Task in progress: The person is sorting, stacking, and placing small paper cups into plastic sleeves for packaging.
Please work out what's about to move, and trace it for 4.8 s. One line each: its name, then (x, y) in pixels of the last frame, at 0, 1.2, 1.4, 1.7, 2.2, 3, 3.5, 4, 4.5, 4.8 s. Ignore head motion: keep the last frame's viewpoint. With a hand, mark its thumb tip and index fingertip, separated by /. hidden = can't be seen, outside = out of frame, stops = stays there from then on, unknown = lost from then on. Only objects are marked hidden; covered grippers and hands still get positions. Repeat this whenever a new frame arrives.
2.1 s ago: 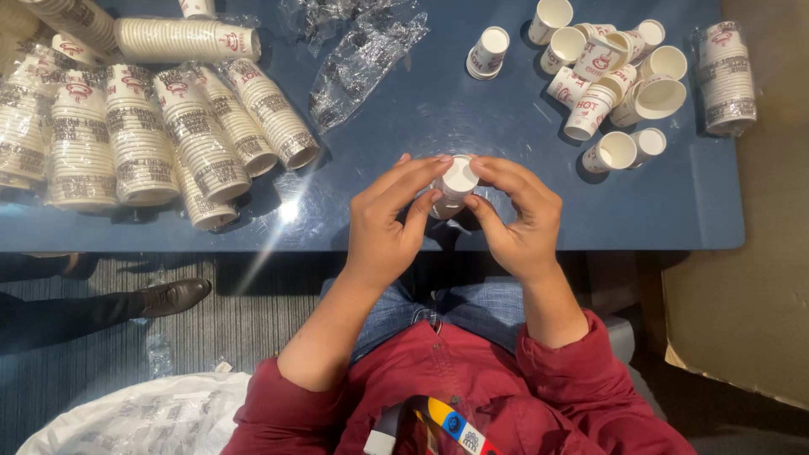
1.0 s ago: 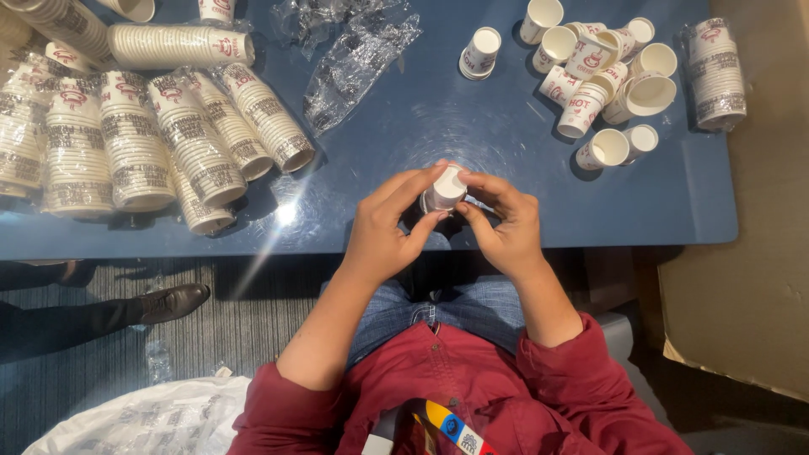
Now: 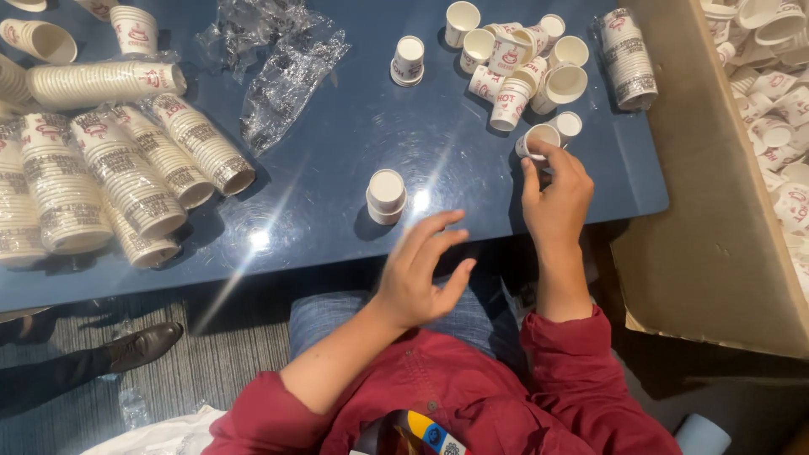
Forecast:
white paper cup with red print: (541, 140) (501, 218) (488, 223) (484, 208) (483, 199) (436, 218) (395, 206) (395, 208) (399, 201) (400, 194)
white paper cup with red print: (526, 147) (464, 163) (467, 151) (458, 135) (467, 127) stops
left hand: (468, 262)/(460, 232) (465, 180)/(453, 153) (461, 181)/(449, 155) (470, 177)/(449, 139) (485, 181)/(449, 143) (442, 235)/(422, 183) (383, 214)/(375, 172) (378, 212)/(375, 179) (414, 240)/(381, 202) (407, 231)/(382, 187)
right hand: (526, 160)/(535, 141) (505, 186)/(490, 186) (484, 190)/(469, 176) (478, 171)/(470, 154) (487, 162)/(477, 147) (467, 217)/(459, 192) (420, 223)/(431, 180) (420, 223)/(435, 190) (428, 217)/(433, 180) (425, 203)/(428, 160)

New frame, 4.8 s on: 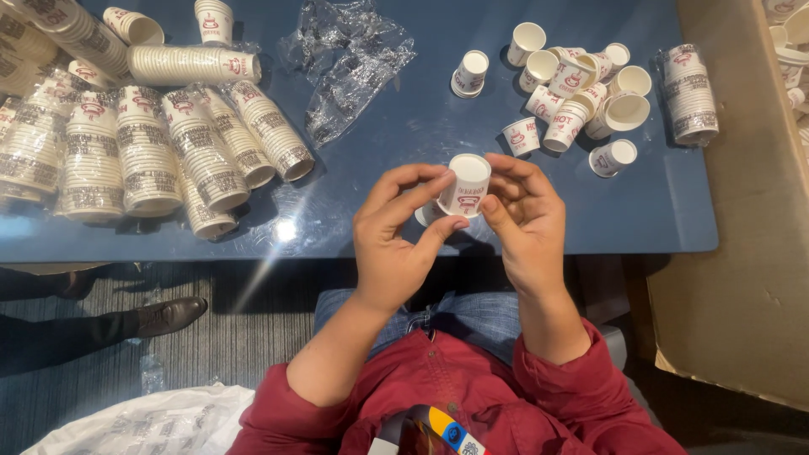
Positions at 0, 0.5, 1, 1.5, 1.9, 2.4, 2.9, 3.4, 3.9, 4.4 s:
white paper cup with red print: (465, 185) (454, 178) (447, 185) (446, 185) (441, 193) stops
white paper cup with red print: (522, 136) (522, 136) (522, 136) (522, 136) (522, 136) (522, 136) (522, 136) (522, 136) (512, 154) (511, 199)
left hand: (465, 221)/(450, 176) (435, 204)/(445, 166) (428, 210)/(444, 174) (429, 210)/(443, 173) (426, 215)/(439, 180) (439, 222)/(442, 188) (446, 225)/(422, 157) (461, 238)/(413, 152) (448, 229)/(417, 156) (447, 232)/(414, 169)
right hand: (482, 198)/(490, 159) (465, 192)/(476, 158) (460, 197)/(465, 168) (460, 197)/(463, 168) (455, 205)/(460, 179) (455, 214)/(461, 185) (456, 220)/(460, 184) (508, 157)/(542, 107) (500, 166)/(518, 127) (524, 209)/(519, 162)

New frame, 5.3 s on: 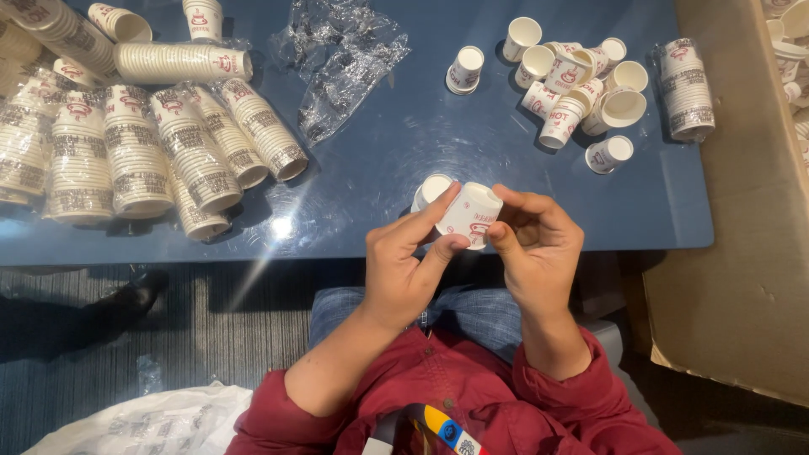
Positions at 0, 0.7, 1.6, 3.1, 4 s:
white paper cup with red print: (470, 214) (446, 182) (441, 191) stops
white paper cup with red print: (609, 153) (609, 153) (609, 153) (624, 147) (628, 147)
left hand: (468, 236)/(453, 184) (430, 190)/(432, 158) (429, 203)/(432, 177) (448, 237)/(424, 152) (546, 245)/(543, 212)
right hand: (490, 224)/(501, 193) (456, 197)/(468, 172) (455, 202)/(458, 175) (588, 163)/(630, 131) (636, 153)/(671, 155)

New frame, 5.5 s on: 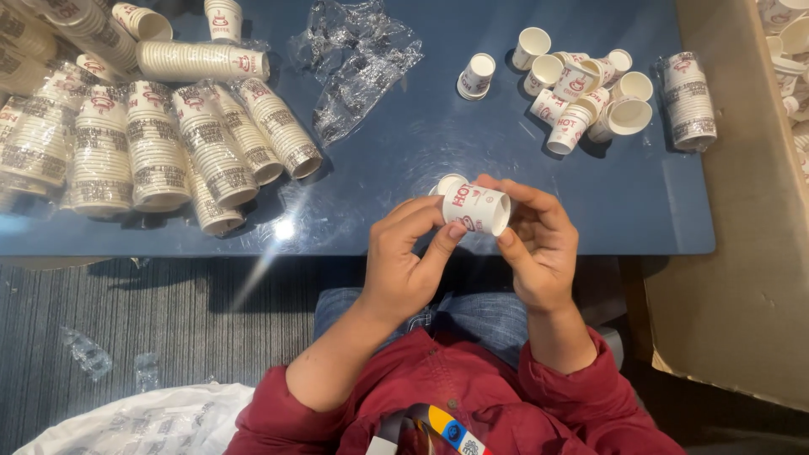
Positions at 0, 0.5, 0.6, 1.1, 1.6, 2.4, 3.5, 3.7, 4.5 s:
white paper cup with red print: (477, 209) (471, 201) (469, 192) (459, 181) (457, 184) (452, 201) (448, 189) stops
white paper cup with red print: (478, 73) (478, 73) (478, 73) (478, 73) (478, 73) (478, 73) (478, 73) (473, 86) (462, 106)
left hand: (464, 225)/(459, 220) (474, 230)/(457, 182) (470, 222)/(454, 171) (443, 192)/(450, 153) (435, 193)/(456, 165) (433, 209)/(449, 186) (409, 154)/(388, 112) (404, 149)/(388, 114) (465, 131)/(460, 89)
right hand: (499, 231)/(506, 185) (486, 222)/(500, 195) (486, 210)/(498, 190) (474, 190)/(482, 171) (473, 195)/(477, 182) (468, 210)/(470, 192) (467, 102)/(493, 27) (467, 103)/(466, 62) (459, 113)/(471, 81)

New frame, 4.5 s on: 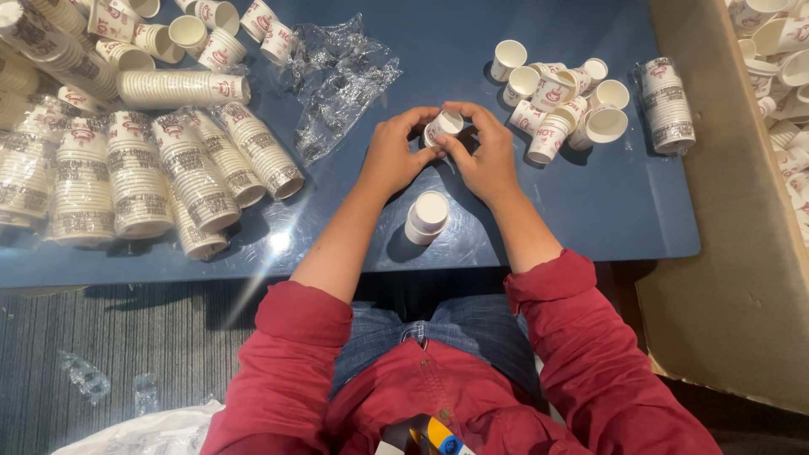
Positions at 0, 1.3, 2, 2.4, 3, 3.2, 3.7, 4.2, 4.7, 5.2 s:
white paper cup with red print: (444, 128) (491, 124) (463, 187) (438, 190) (460, 195) (458, 202) (444, 214) (439, 220) (431, 224) (430, 215)
left hand: (446, 153)/(439, 113) (403, 115)/(412, 101) (458, 209)/(453, 165) (454, 212)/(421, 176) (443, 217)/(440, 182) (433, 223)/(438, 187) (422, 231)/(427, 202) (418, 235)/(423, 209) (432, 249)/(425, 194) (418, 246)/(399, 164)
right hand: (439, 137)/(449, 106) (495, 120)/(503, 100) (489, 193)/(503, 148) (461, 215)/(474, 190) (474, 214)/(482, 167) (465, 223)/(481, 182) (450, 232)/(459, 199) (444, 238)/(449, 214) (440, 248)/(444, 217) (476, 203)/(494, 152)

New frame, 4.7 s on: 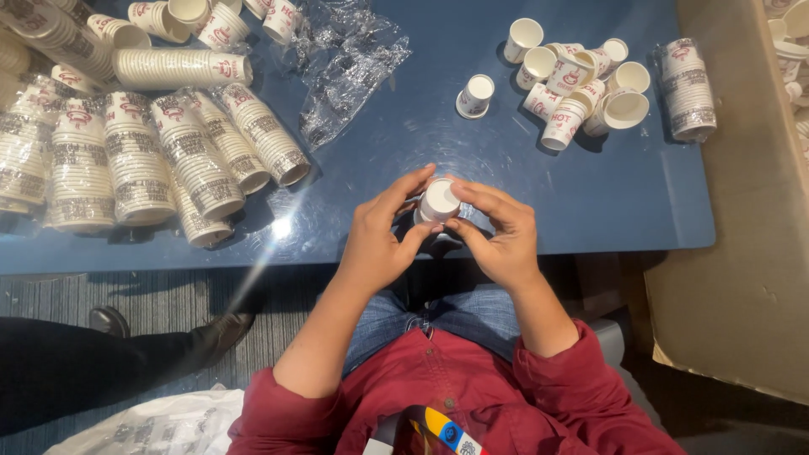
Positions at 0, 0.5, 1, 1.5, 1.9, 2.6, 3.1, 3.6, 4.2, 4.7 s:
white paper cup with red print: (475, 95) (475, 95) (465, 107) (469, 105) (481, 97) (527, 94) (508, 159) (465, 172) (451, 190) (448, 194)
white paper cup with red print: hidden hidden hidden hidden (450, 110) (481, 95) stops
left hand: (440, 224)/(434, 167) (425, 221)/(408, 137) (450, 133)/(445, 87) (454, 133)/(446, 91) (447, 131)/(440, 99) (452, 140)/(463, 127) (390, 143)/(415, 105) (439, 193)/(447, 164) (434, 207)/(438, 176) (431, 206)/(437, 183)
right hand: (448, 223)/(453, 191) (485, 178)/(505, 126) (461, 124)/(469, 86) (464, 122)/(479, 87) (474, 112)/(494, 79) (531, 106)/(546, 71) (528, 178)/(525, 125) (478, 188)/(480, 156) (463, 205)/(468, 166) (462, 205)/(460, 170)

